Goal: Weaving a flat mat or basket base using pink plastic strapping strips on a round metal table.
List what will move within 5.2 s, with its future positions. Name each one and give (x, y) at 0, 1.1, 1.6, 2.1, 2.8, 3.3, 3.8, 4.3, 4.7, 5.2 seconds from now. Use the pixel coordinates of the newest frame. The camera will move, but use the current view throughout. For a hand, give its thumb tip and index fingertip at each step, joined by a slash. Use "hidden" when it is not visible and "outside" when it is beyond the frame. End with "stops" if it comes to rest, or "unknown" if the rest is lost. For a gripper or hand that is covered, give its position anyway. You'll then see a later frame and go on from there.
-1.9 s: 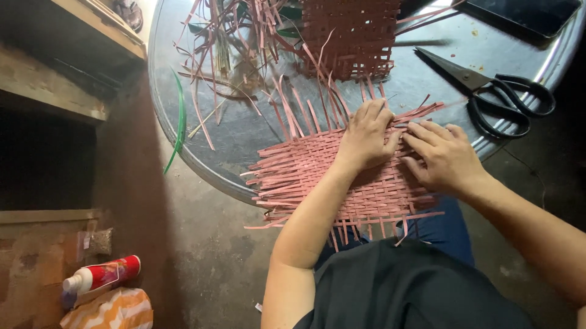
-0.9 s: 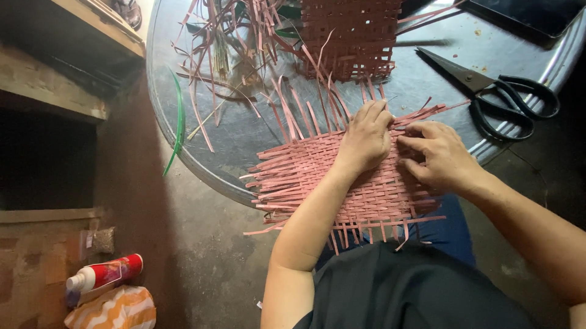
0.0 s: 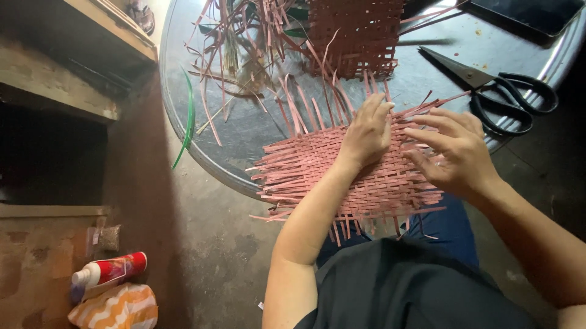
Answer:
long pink strapping strip: (204, 97) (207, 101) (139, 143) (298, 152) (417, 98) (442, 109) (435, 100) (427, 103) (415, 100) (409, 101)
left hand: (386, 123)/(393, 108) (214, 144)/(216, 144) (152, 182)/(156, 180) (241, 190)/(248, 172) (353, 122)/(354, 111) (374, 105)/(367, 91) (372, 109)/(371, 116) (365, 104)/(379, 88) (363, 102)/(380, 95) (360, 100)/(370, 88)
right hand: (406, 151)/(405, 132) (445, 178)/(439, 156) unknown

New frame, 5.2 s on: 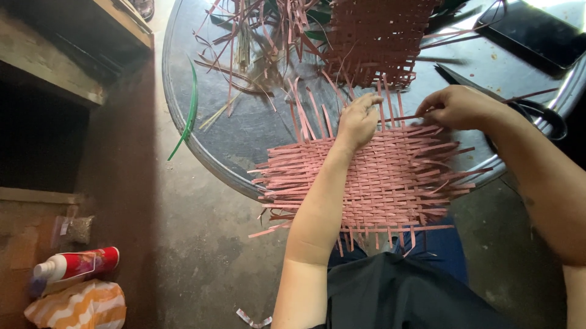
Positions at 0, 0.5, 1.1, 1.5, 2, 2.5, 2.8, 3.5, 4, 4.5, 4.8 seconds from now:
long pink strapping strip: (427, 116) (436, 115) (440, 113) (435, 110) (425, 117) (433, 120) (437, 120) (468, 118) (445, 112) (450, 107) (444, 109)
left hand: (375, 110)/(385, 100) (377, 118)/(392, 102) (373, 117)/(392, 111) (374, 115)/(391, 111) (369, 111)/(376, 89) (369, 108)/(379, 87) (372, 104)/(374, 93) (354, 118)/(354, 111) (349, 121)/(352, 114) (355, 122)/(340, 100) (356, 122)/(345, 125)
right hand: (427, 117)/(418, 120) (435, 116)/(428, 117) (441, 118)/(432, 118) (434, 113)/(427, 114) (415, 118)/(416, 117) (406, 123)/(403, 121) (408, 120)/(405, 119) (380, 116)/(376, 113) (373, 125)/(370, 123) stops

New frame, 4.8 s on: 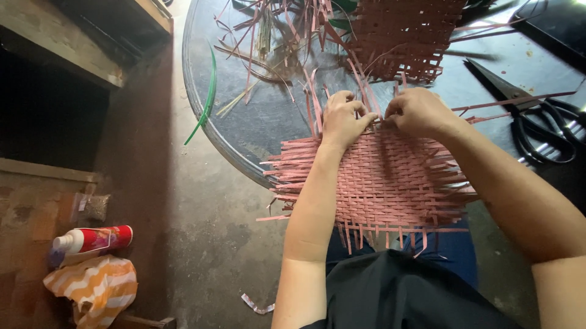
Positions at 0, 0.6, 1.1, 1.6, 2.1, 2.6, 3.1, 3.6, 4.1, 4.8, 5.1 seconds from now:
long pink strapping strip: (472, 107) (469, 106) (461, 103) (458, 99) (452, 100) (456, 102) (455, 102) (445, 106) (442, 107) (437, 110) (435, 111)
left hand: (376, 116)/(364, 119) (374, 126)/(373, 123) (366, 125)/(366, 122) (365, 122)/(360, 122) (364, 120)/(359, 123) (359, 112)/(361, 108) (361, 115)/(361, 113) (358, 119)/(360, 117) (362, 127)/(360, 123) (339, 126)/(339, 129) (341, 122)/(343, 123)
right hand: (389, 120)/(389, 118) (391, 117)/(389, 118) (374, 107)/(378, 103) (379, 111)/(375, 107) (376, 123)/(371, 123) (377, 122)/(375, 119) (376, 121)/(375, 118) (377, 118)/(376, 114) (375, 120)/(374, 116) (371, 123)/(372, 118) (371, 123)/(372, 119)

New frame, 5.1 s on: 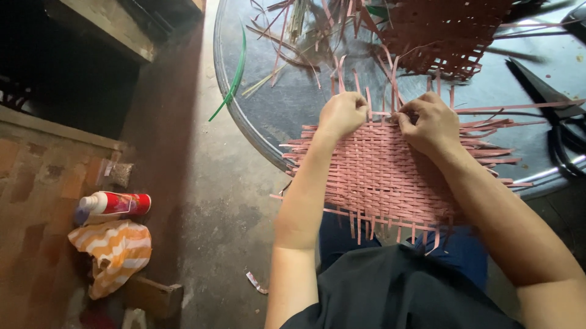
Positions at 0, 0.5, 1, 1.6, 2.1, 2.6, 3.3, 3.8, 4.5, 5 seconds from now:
long pink strapping strip: (467, 110) (466, 108) (454, 105) (444, 108) (449, 108) (455, 106) (453, 103) (448, 103) stops
left hand: (366, 112)/(367, 114) (369, 106)/(368, 110) (366, 102)/(367, 106) (380, 101)/(376, 99) (371, 117)/(367, 118) (362, 116)/(366, 111) (362, 116)/(359, 118) (347, 107)/(350, 109) (345, 95)/(339, 92) (359, 77)/(338, 63)
right hand: (397, 116)/(399, 112) (395, 115)/(398, 110) (382, 122)/(380, 117) (397, 116)/(391, 110) (391, 112)/(388, 111) (385, 115)/(384, 111) (382, 116)/(380, 109) (381, 117)/(379, 109) (383, 114)/(378, 110) (384, 115)/(384, 110)

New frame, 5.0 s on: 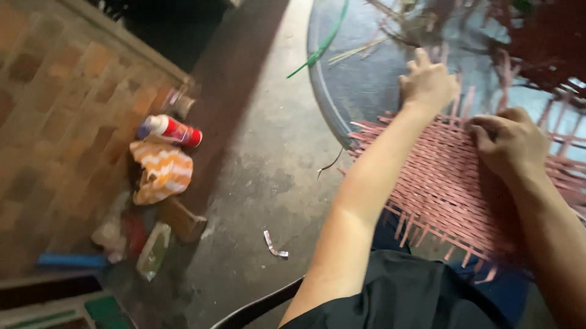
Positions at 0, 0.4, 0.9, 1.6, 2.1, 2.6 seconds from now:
left hand: (459, 78)/(440, 57) (465, 89)/(460, 92) (437, 114)/(444, 115) (430, 128)/(432, 118) (432, 127)/(427, 120) (435, 120)/(446, 111)

